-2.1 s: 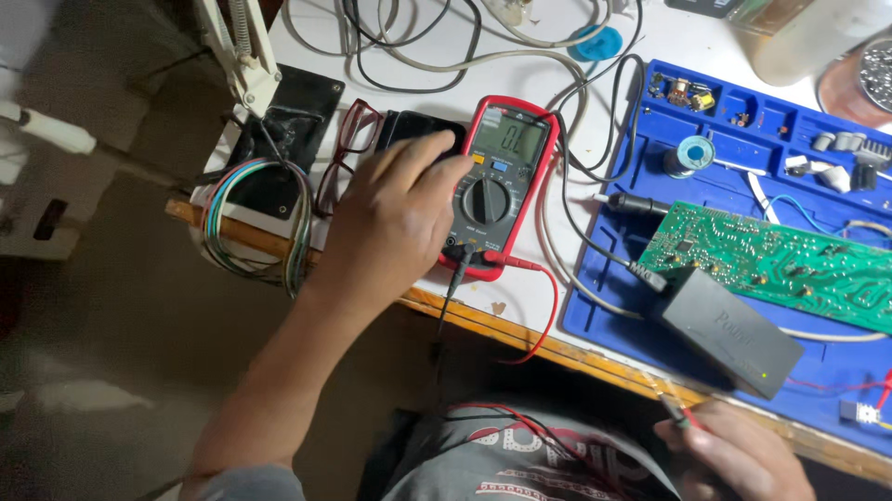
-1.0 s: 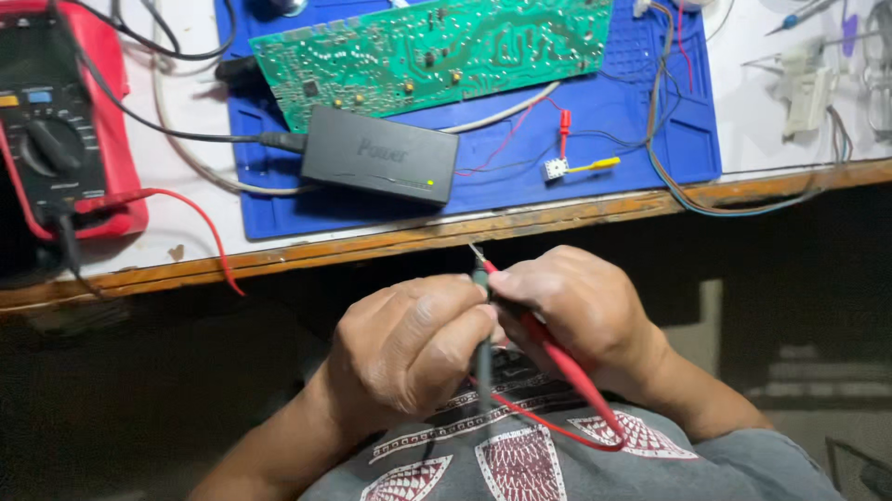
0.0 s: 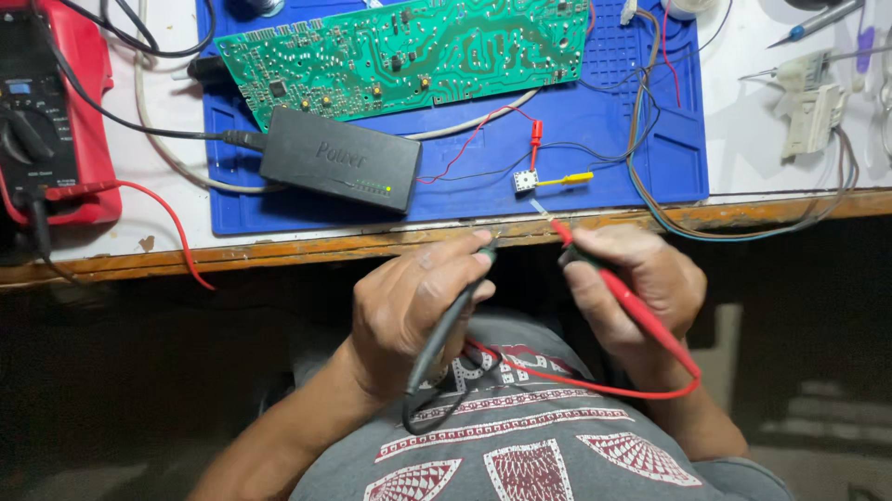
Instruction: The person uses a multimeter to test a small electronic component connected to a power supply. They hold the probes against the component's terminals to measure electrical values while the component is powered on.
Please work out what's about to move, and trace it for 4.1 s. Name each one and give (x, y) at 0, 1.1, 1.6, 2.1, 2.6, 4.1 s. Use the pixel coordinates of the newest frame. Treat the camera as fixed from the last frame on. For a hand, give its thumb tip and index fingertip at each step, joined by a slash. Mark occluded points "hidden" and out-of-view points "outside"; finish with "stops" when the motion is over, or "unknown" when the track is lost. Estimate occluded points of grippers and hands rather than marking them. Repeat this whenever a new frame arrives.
red multimeter probe: (616, 288) (626, 260) stops
black multimeter probe: (450, 315) (467, 256) (470, 258) (458, 260) (457, 261) (479, 268)
left hand: (486, 276)/(484, 258) (503, 228)/(502, 199) (506, 226)/(504, 200) (503, 236)/(499, 210) (500, 236)/(499, 210) (521, 216)/(509, 204)
right hand: (571, 261)/(578, 236) (576, 216)/(581, 209) stops

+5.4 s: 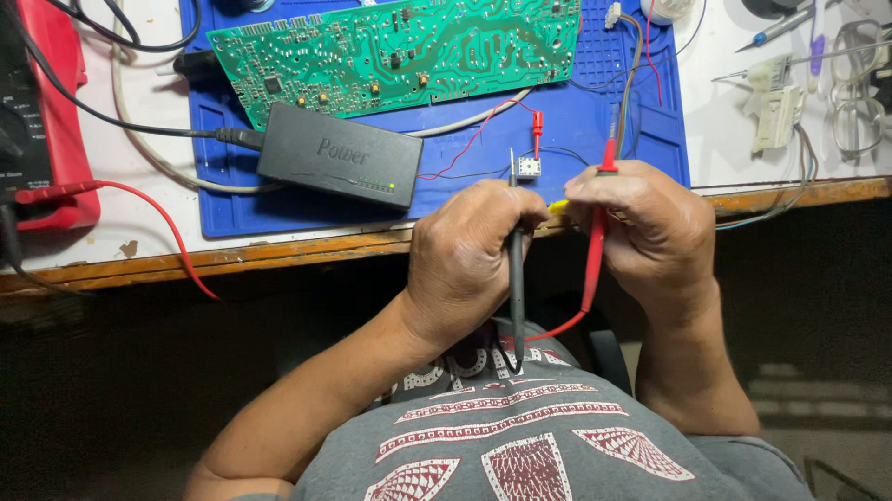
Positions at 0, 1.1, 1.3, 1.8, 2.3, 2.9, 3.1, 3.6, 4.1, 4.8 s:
red multimeter probe: (598, 230) (589, 199) (590, 199) (590, 200) (593, 203) (594, 208) (593, 208) (592, 208) (648, 225) (643, 236)
black multimeter probe: (516, 264) (529, 219) stops
yellow test clip: (557, 205) (575, 171) (577, 170) (577, 170) (577, 168) (579, 171) (578, 171) (576, 170) stops
left hand: (529, 221)/(542, 218) (527, 183)/(534, 171) (526, 184)/(534, 172) (526, 183)/(533, 172) (526, 182)/(533, 173) (530, 183)/(532, 173) (528, 182)/(531, 174) (526, 183)/(531, 171) stops
right hand: (575, 200)/(576, 195) (578, 171)/(592, 159) (580, 171)/(594, 160) (581, 170)/(594, 159) (578, 171)/(595, 174) (577, 173)/(599, 182) (576, 172)/(599, 181) (575, 174)/(598, 178) (601, 211)/(592, 164) (581, 192)/(564, 185)

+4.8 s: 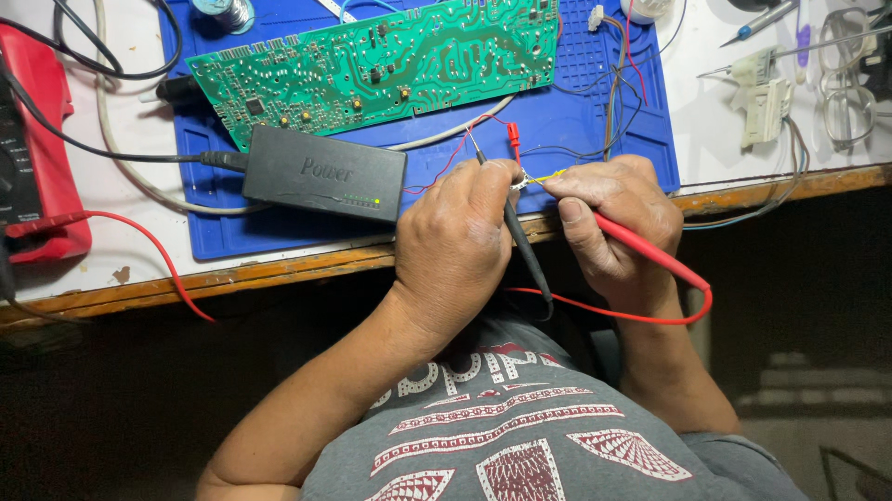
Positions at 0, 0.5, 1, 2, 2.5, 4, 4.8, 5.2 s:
red multimeter probe: (630, 239) (630, 241) (625, 240) (625, 240) (625, 240) (626, 241) (603, 228) (585, 221)
black multimeter probe: (516, 230) (489, 286) (466, 288) (471, 285) (472, 285) (473, 285) (507, 249) (506, 249)
yellow test clip: (555, 174) (555, 174) (555, 174) (555, 174) (555, 174) (555, 174) (549, 180) (535, 182)
left hand: (505, 189)/(512, 178) (519, 232)/(499, 182) (502, 240)/(513, 207) (503, 239)/(504, 218) (504, 236)/(505, 217) (505, 236)/(505, 217) (511, 196)/(515, 176) (512, 194)/(513, 176)
right hand: (566, 198)/(550, 191) (565, 198)/(551, 193) (564, 197)/(550, 193) (564, 198)/(550, 194) (564, 197)/(551, 195) (564, 198)/(550, 194) (554, 187)/(561, 171) (542, 180)/(545, 172)

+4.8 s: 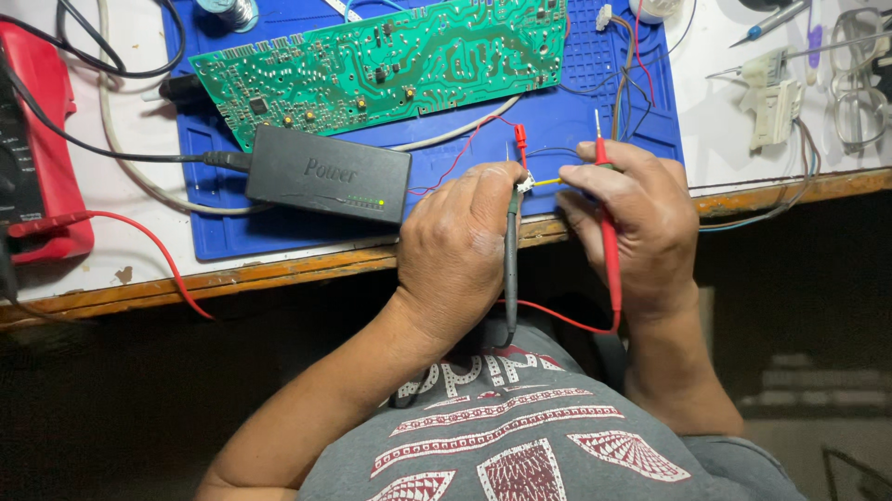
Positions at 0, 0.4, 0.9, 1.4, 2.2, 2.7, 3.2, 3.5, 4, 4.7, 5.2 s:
red multimeter probe: (609, 230) (591, 222) (592, 228) (576, 232) (614, 265) (619, 266) (605, 260) stops
black multimeter probe: (511, 250) (511, 251) (512, 252) (510, 253) (509, 254) (509, 257) (506, 258) (478, 283) (474, 280) (477, 280) (476, 293)
left hand: (517, 197)/(520, 176) (517, 195)/(519, 177) (520, 193)/(518, 176) (520, 194)/(518, 178) (515, 194)/(516, 179) (516, 192)/(514, 179) (519, 198)/(514, 178) (507, 215)/(512, 186) (509, 218)/(502, 202) (512, 219)/(505, 205) (519, 236)/(512, 229)
right hand: (560, 188)/(567, 172) (547, 180)/(550, 173) (547, 182)/(556, 171) (546, 190)/(540, 176) (562, 231)/(561, 212) (564, 227)/(562, 207) (554, 224)/(552, 204) stops

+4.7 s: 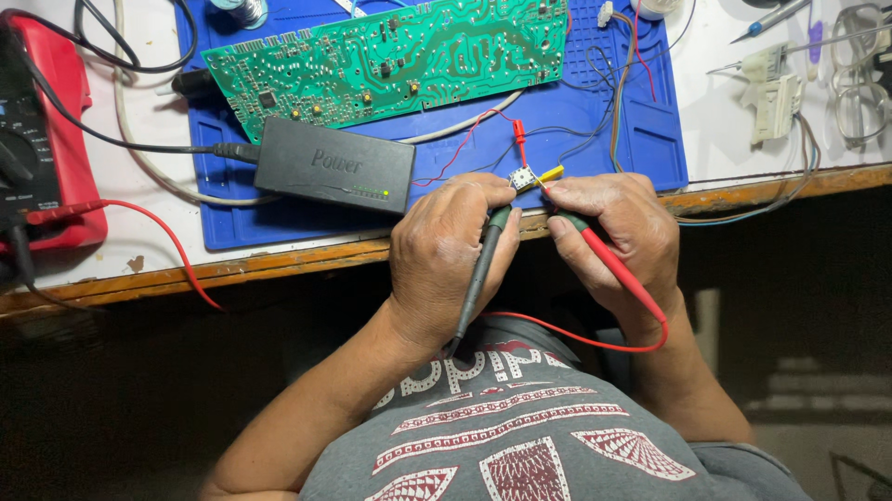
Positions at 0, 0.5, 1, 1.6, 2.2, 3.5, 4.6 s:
red multimeter probe: (605, 253) (603, 254) (605, 251) (455, 252) (351, 335) hidden outside
black multimeter probe: (479, 271) (478, 284) (476, 283) (394, 320) (300, 397) hidden outside
small white relay: (521, 178) (521, 178) (521, 178) (521, 178) (521, 178) (549, 170) (668, 140)
black power adapter: (334, 164) (334, 164) (334, 164) (334, 164) (334, 164) (334, 164) (271, 90)
left hand: (515, 211)/(507, 198) (521, 228)/(514, 221) (522, 225)/(513, 214) (459, 270)/(451, 241) (372, 347)/(368, 320) unknown
right hand: (553, 216)/(554, 198) (549, 218)/(552, 197) (551, 219)/(554, 196) (506, 265)/(477, 218) (508, 140)/(516, 144) (554, 177)/(567, 162) (669, 146)/(669, 134)

